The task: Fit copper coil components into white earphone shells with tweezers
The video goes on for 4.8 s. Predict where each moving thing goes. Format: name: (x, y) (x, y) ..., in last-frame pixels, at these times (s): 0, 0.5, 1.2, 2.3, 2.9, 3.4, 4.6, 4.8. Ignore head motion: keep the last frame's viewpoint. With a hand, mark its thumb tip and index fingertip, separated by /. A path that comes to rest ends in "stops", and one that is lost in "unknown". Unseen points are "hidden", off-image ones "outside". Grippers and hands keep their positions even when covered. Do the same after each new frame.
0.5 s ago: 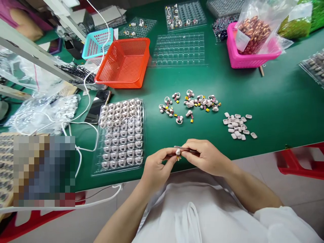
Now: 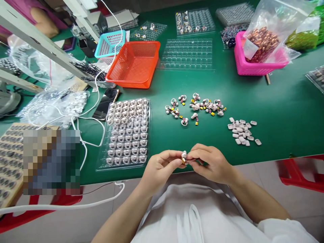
metal tweezers: (195, 161) (188, 173) (213, 142) (214, 163) (217, 162) (198, 157) (202, 149) (202, 151)
white earphone shell with components: (184, 156) (182, 161) (179, 156) (178, 155) (177, 155) (181, 157) (187, 160) (187, 161)
left hand: (183, 159)/(185, 155) (183, 160)/(186, 161) (181, 153)/(182, 152) (181, 153)/(180, 149) (180, 155)/(179, 152) (184, 154)/(184, 152) (188, 161)/(189, 155) (188, 162)/(190, 156)
right hand: (192, 161)/(187, 162) (191, 167)/(185, 168) (208, 143)/(201, 138) (199, 165)/(196, 159) (204, 162)/(199, 160) (182, 162)/(182, 156) (187, 158)/(191, 156) (187, 160)/(192, 158)

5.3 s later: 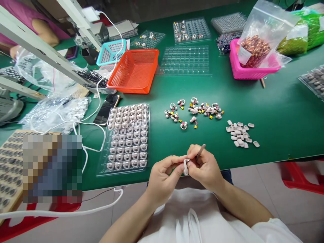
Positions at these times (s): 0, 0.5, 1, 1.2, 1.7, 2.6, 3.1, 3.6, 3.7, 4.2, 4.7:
metal tweezers: (199, 153) (201, 156) (199, 163) (206, 170) (217, 196) (199, 165) (185, 158) (185, 164) (186, 164) (185, 163) (210, 85)
white earphone shell with components: (186, 167) (187, 166) (184, 166) (184, 168) (182, 175) (176, 163) (178, 160) (165, 170) (164, 169) (161, 166) (202, 92)
left hand: (186, 165)/(189, 160) (184, 164)/(188, 159) (181, 165)/(185, 159) (180, 169)/(186, 166) (179, 184)/(186, 180) (173, 162)/(180, 157) (176, 160)/(181, 154) (171, 170)/(172, 162) (170, 170)/(170, 163) (168, 168)/(168, 158) (172, 159)/(172, 148)
right hand: (186, 164)/(191, 162) (188, 162)/(187, 160) (189, 162)/(185, 159) (191, 163)/(187, 164) (191, 173)/(188, 175) (187, 163)/(180, 161) (186, 158)/(183, 161) (178, 165)/(173, 167) (177, 165)/(172, 167) (175, 163)/(170, 165) (207, 92)/(207, 97)

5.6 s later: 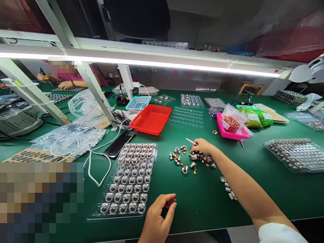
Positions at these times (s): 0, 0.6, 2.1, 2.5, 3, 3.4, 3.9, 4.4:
metal tweezers: (192, 142) (202, 206) (195, 194) (195, 194) (206, 213) (202, 206) (198, 203) (194, 202)
white earphone shell with components: (193, 149) (184, 204) (189, 210) (189, 210) (190, 207) (188, 207) (187, 204) (189, 210)
left hand: (174, 203)/(177, 198) (179, 202)/(183, 192) (186, 214)/(195, 205) (187, 215)/(194, 205) (186, 210)/(187, 201) (185, 208)/(185, 203) (186, 206)/(186, 199) (184, 207)/(187, 202)
right hand: (190, 145)/(191, 144) (192, 207)/(187, 208) (192, 209)/(192, 214) (192, 210)/(192, 215) (196, 214)/(192, 215) (193, 214)/(191, 211) (192, 205)/(190, 207) (191, 207)/(189, 211)

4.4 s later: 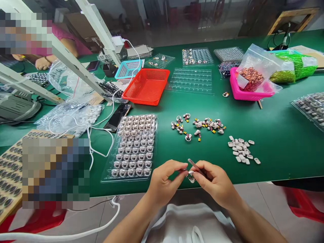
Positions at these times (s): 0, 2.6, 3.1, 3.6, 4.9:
metal tweezers: (197, 168) hidden (191, 169) (197, 169) (205, 174)
white earphone shell with components: (191, 176) hidden (193, 170) stops

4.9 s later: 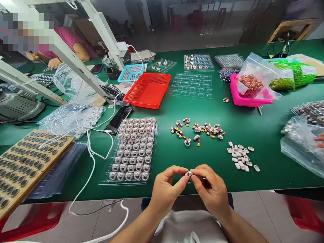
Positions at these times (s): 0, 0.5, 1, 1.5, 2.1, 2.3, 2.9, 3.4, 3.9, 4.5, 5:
metal tweezers: (204, 181) (200, 184) (203, 183) (203, 181) (205, 183) (204, 180) (205, 185) (204, 193) (206, 182) (195, 199) (199, 182)
white earphone shell with components: (189, 175) (187, 175) (190, 173) (190, 175) (190, 180) (190, 182) (188, 188) (189, 197) (193, 187) (191, 194) (189, 186)
left hand: (189, 176)/(189, 175) (187, 174)/(187, 172) (189, 175)/(190, 171) (190, 177)/(189, 174) (191, 182)/(189, 181) (192, 184)/(188, 181) (193, 193)/(186, 184) (194, 206)/(184, 191) (189, 192)/(186, 185) (188, 191)/(186, 184) (196, 186)/(194, 186)
right hand: (194, 176)/(190, 175) (192, 180)/(189, 176) (194, 177)/(191, 175) (194, 178)/(191, 175) (194, 182)/(191, 182) (193, 181)/(189, 181) (191, 189)/(188, 190) (190, 199)/(188, 200) (197, 186)/(192, 184) (201, 191)/(189, 192) (202, 182)/(193, 182)

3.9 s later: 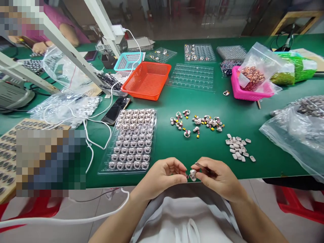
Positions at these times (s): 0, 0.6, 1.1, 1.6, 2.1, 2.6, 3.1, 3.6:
metal tweezers: (206, 170) (195, 185) (200, 169) (197, 168) (199, 165) (194, 164) (200, 160) (197, 167)
white earphone shell with components: (192, 175) (192, 180) (190, 173) (193, 175) (190, 171) (186, 169) (185, 167) (188, 167)
left hand: (189, 179)/(186, 173) (188, 177)/(186, 171) (197, 173)/(193, 174) (187, 174)/(199, 170) (184, 169)/(194, 165) (183, 168)/(188, 162) (183, 165)/(187, 158) (191, 165)/(191, 162)
right hand: (196, 174)/(192, 172) (201, 177)/(189, 178) (202, 170)/(194, 169) (196, 173)/(195, 176) (195, 167)/(193, 173) (188, 166)/(186, 168) (190, 165)/(190, 169) (193, 168)/(192, 167)

